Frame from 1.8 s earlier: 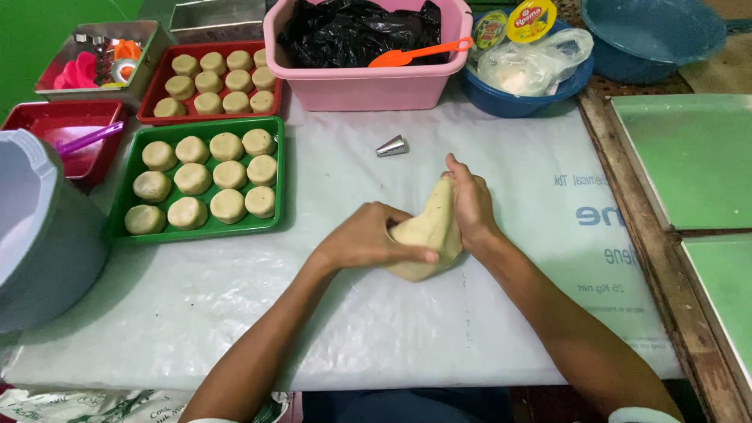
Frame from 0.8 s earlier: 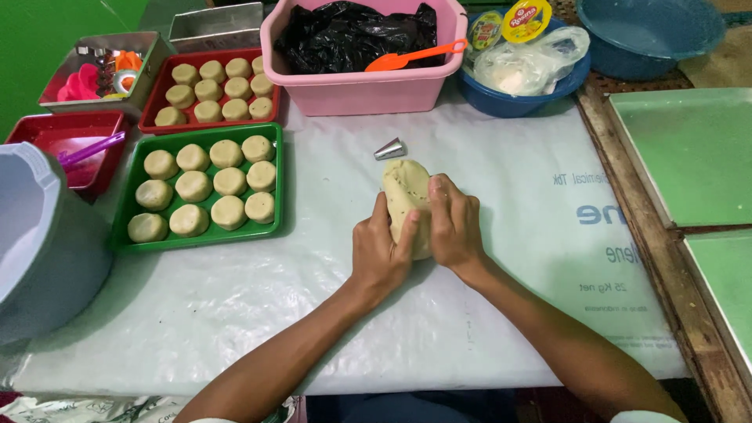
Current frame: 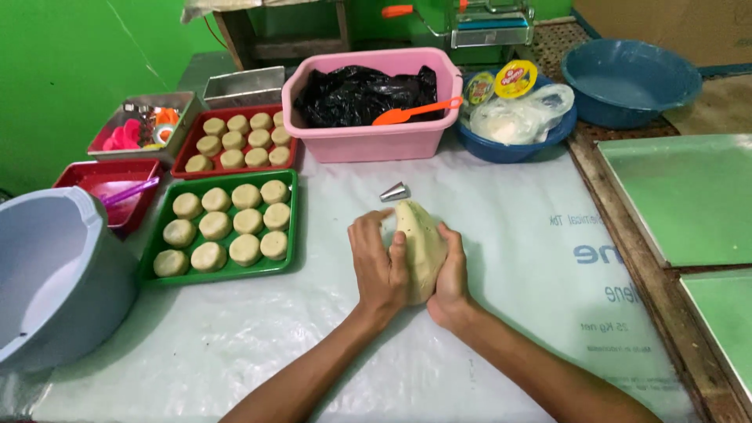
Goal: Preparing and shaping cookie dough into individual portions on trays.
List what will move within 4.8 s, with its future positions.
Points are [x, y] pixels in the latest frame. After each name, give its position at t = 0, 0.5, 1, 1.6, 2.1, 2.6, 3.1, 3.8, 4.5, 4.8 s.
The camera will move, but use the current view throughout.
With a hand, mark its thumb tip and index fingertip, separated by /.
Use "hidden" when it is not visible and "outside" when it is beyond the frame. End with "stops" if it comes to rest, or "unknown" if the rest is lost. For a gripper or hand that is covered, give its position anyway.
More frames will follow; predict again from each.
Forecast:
large lump of dough: [419, 251] [454, 231] [476, 217] [472, 216] [463, 222] [463, 221] [474, 213] stops
left hand: [399, 233]/[396, 210] [407, 237]/[417, 240] [391, 254]/[387, 235] [414, 229]/[414, 209] [442, 228]/[422, 204] [447, 234]/[431, 215] [451, 231]/[431, 210] [445, 248]/[429, 218] [449, 252]/[437, 226] [448, 253]/[438, 227]
right hand: [448, 224]/[419, 228] [496, 200]/[471, 200] [495, 180]/[484, 198] [492, 175]/[470, 187] [472, 184]/[462, 203] [474, 183]/[466, 212] [495, 174]/[483, 196] [455, 202]/[476, 170] [445, 211]/[464, 180] [452, 203]/[461, 184]

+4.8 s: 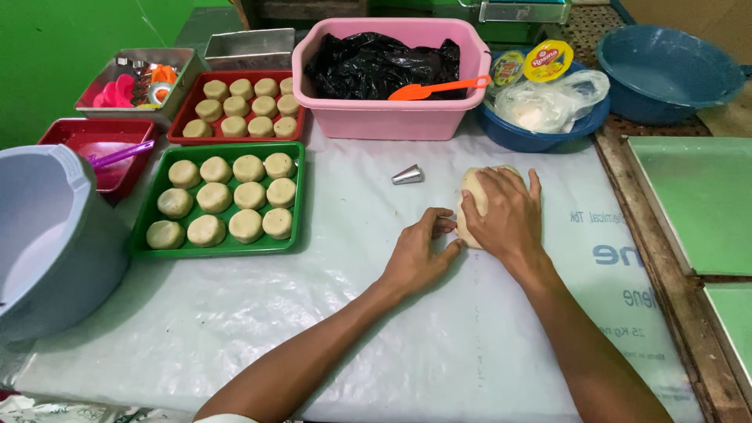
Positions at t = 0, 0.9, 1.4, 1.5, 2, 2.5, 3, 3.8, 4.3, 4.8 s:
small round dough piece: [280, 166] [280, 166] [280, 166] [280, 166] [277, 166] [274, 165] [270, 165] [352, 186] [376, 213] [388, 226]
left hand: [459, 245]/[450, 217] [411, 240]/[412, 229] [394, 254]/[389, 253] [397, 254]/[390, 252] [401, 253]/[394, 248] [402, 255]/[391, 257] [387, 246]/[384, 252] [348, 192]/[319, 167] [373, 216]/[350, 179] [392, 246]/[384, 201]
right hand: [466, 192]/[477, 173] [456, 191]/[461, 177] [268, 206]/[274, 197] [261, 185]/[264, 179] [262, 183]/[264, 169] [261, 187]/[266, 174] [264, 169]/[264, 155] [400, 212]/[397, 207] [429, 203]/[435, 198] [483, 207]/[494, 190]

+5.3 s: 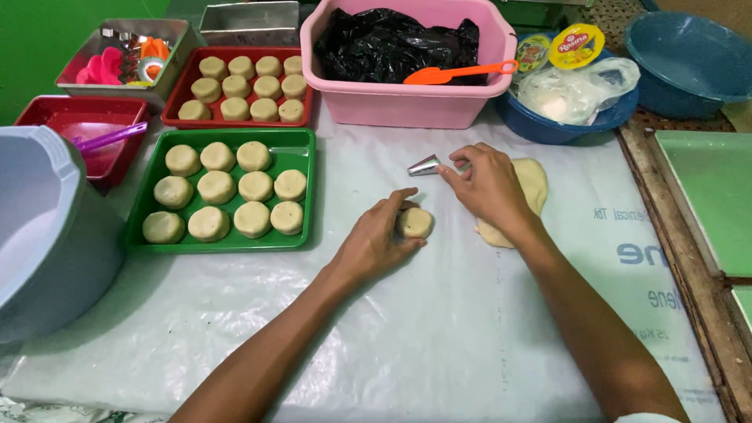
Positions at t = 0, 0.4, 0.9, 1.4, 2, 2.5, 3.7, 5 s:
metal piping nozzle: [424, 167] [430, 164] [426, 190] [425, 205] [418, 206] [422, 206] [415, 213] [416, 215]
left hand: [419, 248]/[416, 193] [417, 229]/[404, 189] [384, 194]/[395, 181] [417, 228]/[413, 179] [413, 223]/[406, 169] [388, 208]/[394, 163] [403, 244]/[403, 173] [405, 244]/[404, 176]
right hand: [444, 173]/[452, 162] [445, 168]/[448, 167] [441, 199]/[441, 179] [435, 219]/[420, 189] [417, 218]/[414, 197] [424, 211]/[417, 195] [424, 215]/[418, 214] [422, 218]/[421, 216]

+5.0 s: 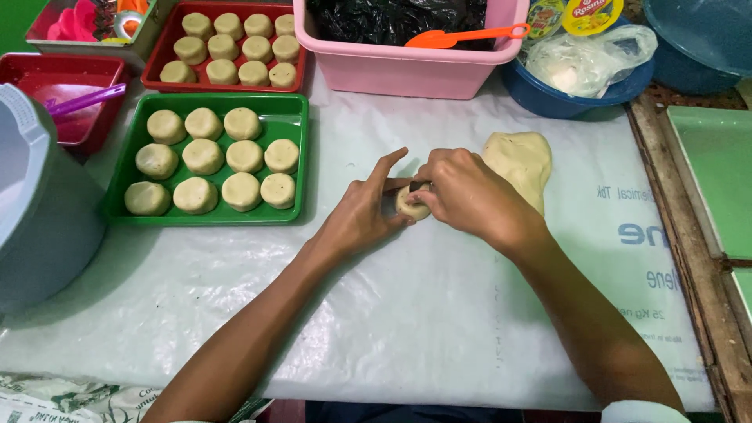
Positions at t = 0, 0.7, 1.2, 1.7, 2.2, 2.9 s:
metal piping nozzle: [417, 192] [420, 193] [418, 189] [423, 178] [457, 227] [459, 225]
left hand: [406, 222]/[405, 149] [407, 224]/[403, 149] [408, 224]/[404, 150] [408, 224]/[406, 151] [393, 198]/[392, 156] [411, 217]/[400, 168]
right hand: [424, 195]/[423, 192] [429, 202]/[422, 195] [417, 198]/[423, 195] [423, 189]/[426, 179] [461, 217]/[460, 217] [430, 204]/[430, 199]

